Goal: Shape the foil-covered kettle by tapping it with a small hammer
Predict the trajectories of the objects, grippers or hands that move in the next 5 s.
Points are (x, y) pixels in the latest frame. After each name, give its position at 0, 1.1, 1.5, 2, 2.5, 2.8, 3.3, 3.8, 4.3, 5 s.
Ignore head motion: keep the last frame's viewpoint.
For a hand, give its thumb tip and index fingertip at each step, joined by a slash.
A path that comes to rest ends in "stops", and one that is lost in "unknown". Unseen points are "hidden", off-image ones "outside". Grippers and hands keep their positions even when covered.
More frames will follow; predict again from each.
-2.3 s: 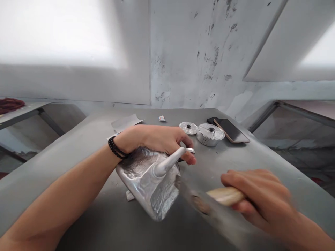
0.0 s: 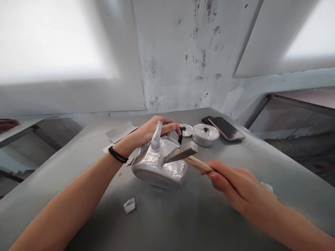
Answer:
silver foil-covered kettle: (159, 162) (142, 163) (152, 160) (153, 159) (153, 160) (153, 159) (155, 158) (162, 142) (149, 153) (162, 145)
small wooden-handled hammer: (198, 164) (209, 156) (236, 151) (219, 154) (202, 162) (200, 162) (217, 149) (238, 130) (229, 135) (213, 144)
left hand: (184, 125)/(178, 138) (174, 136)/(165, 145) (177, 129)/(172, 140) (176, 128)/(171, 139) (177, 127)/(173, 139) (176, 126)/(173, 137) (176, 125)/(172, 135) (167, 113)/(167, 119) (145, 136)/(146, 137) (158, 128)/(162, 125)
right hand: (215, 173)/(211, 181) (213, 170)/(204, 168) (228, 165)/(219, 159) (217, 171)/(210, 170) (213, 174)/(205, 174) (213, 173)/(206, 178) (217, 167)/(206, 171) (240, 135)/(222, 138) (233, 139)/(217, 142) (213, 154)/(217, 152)

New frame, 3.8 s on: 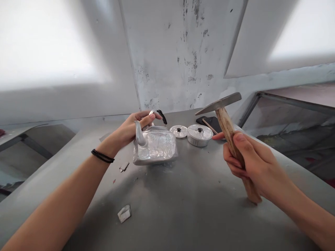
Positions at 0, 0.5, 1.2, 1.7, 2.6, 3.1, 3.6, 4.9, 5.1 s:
silver foil-covered kettle: (155, 145) (143, 158) (156, 148) (161, 147) (161, 143) (156, 149) (152, 146) (176, 151) (175, 152)
small wooden-handled hammer: (229, 130) (220, 135) (206, 145) (202, 146) (212, 137) (210, 139) (204, 144) (202, 151) (193, 169)
left hand: (159, 115)/(160, 121) (137, 140)/(139, 141) (150, 131)/(155, 128) (156, 136)/(154, 116) (160, 142)/(161, 108) (146, 146)/(154, 109) (144, 125)/(146, 111) (163, 135)/(165, 135) (162, 139)/(170, 131)
right hand: (230, 135)/(214, 138) (224, 139)/(210, 143) (206, 155)/(210, 152) (206, 158)/(202, 152) (215, 149)/(209, 143) (212, 151)/(209, 148) (207, 153)/(203, 149) (205, 161)/(203, 159) (198, 177)/(198, 176)

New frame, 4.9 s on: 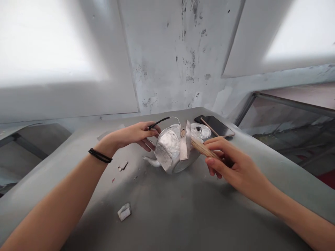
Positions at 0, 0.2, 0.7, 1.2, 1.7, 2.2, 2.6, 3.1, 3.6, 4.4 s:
silver foil-covered kettle: (175, 149) (174, 150) (171, 159) (171, 158) (171, 157) (172, 157) (171, 156) (172, 158) (173, 157) (170, 158)
small wooden-handled hammer: (202, 149) (193, 167) (201, 178) (209, 144) (206, 144) (213, 136) (200, 147) (208, 144) (208, 146) (199, 151)
left hand: (163, 134)/(164, 133) (161, 137)/(169, 130) (166, 144)/(156, 136) (167, 142)/(152, 134) (170, 140)/(156, 137) (169, 140)/(159, 138) (172, 140)/(161, 138) (173, 140)/(163, 138) (174, 140)/(162, 138) (175, 138)/(163, 137)
right hand: (204, 158)/(202, 157) (197, 175)/(197, 174) (202, 180)/(203, 179) (213, 156)/(207, 153) (213, 156)/(207, 150) (211, 155)/(205, 149) (209, 159)/(202, 153) (214, 158)/(204, 146) (213, 161)/(202, 147) (213, 164)/(199, 149)

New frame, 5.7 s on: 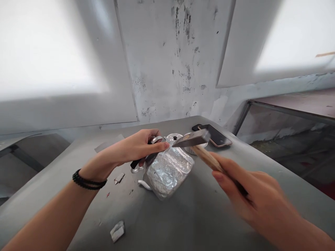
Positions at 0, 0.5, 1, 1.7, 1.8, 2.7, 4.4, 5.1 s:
silver foil-covered kettle: (168, 171) (165, 171) (167, 171) (166, 169) (165, 170) (162, 167) (163, 170) (163, 170)
small wooden-handled hammer: (208, 158) (195, 166) (206, 161) (200, 162) (196, 165) (220, 148) (195, 163) (194, 163)
left hand: (170, 151)/(160, 149) (170, 150)/(160, 149) (170, 150)/(160, 148) (169, 148)/(160, 149) (169, 148)/(159, 148) (167, 142)/(164, 141) unknown
right hand: (211, 176)/(197, 161) (209, 178)/(194, 163) (210, 178)/(196, 163) (210, 177)/(196, 162) (209, 178)/(194, 165) (221, 169)/(211, 162) (202, 175)/(191, 170) (202, 177)/(191, 165)

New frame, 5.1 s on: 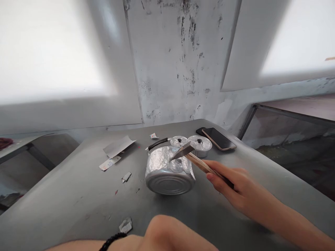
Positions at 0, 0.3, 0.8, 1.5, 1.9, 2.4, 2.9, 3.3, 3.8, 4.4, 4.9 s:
small wooden-handled hammer: (199, 163) (200, 161) (201, 162) (199, 164) (202, 164) (202, 165) (202, 164) (217, 154) (198, 163) (199, 163) (208, 156)
right hand: (207, 177)/(196, 166) (207, 172)/(198, 168) (208, 171)/(200, 170) (208, 175)/(198, 171) (210, 174)/(199, 168) (212, 175)/(202, 172) (210, 175)/(198, 168) (212, 172)/(202, 167) (209, 172)/(197, 163) (209, 171)/(197, 161) (214, 168)/(201, 156)

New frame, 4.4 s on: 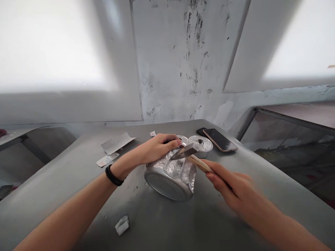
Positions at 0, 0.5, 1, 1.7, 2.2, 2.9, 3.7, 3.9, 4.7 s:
small wooden-handled hammer: (200, 164) (211, 158) (200, 164) (200, 169) (204, 167) (212, 159) (201, 173) (209, 169) (200, 168)
right hand: (211, 173)/(198, 162) (216, 170)/(203, 157) (212, 172)/(201, 163) (212, 177)/(198, 167) (211, 178)/(198, 168) (213, 173)/(201, 165) (211, 179)/(200, 174) (211, 180)/(199, 172) (210, 176)/(199, 169)

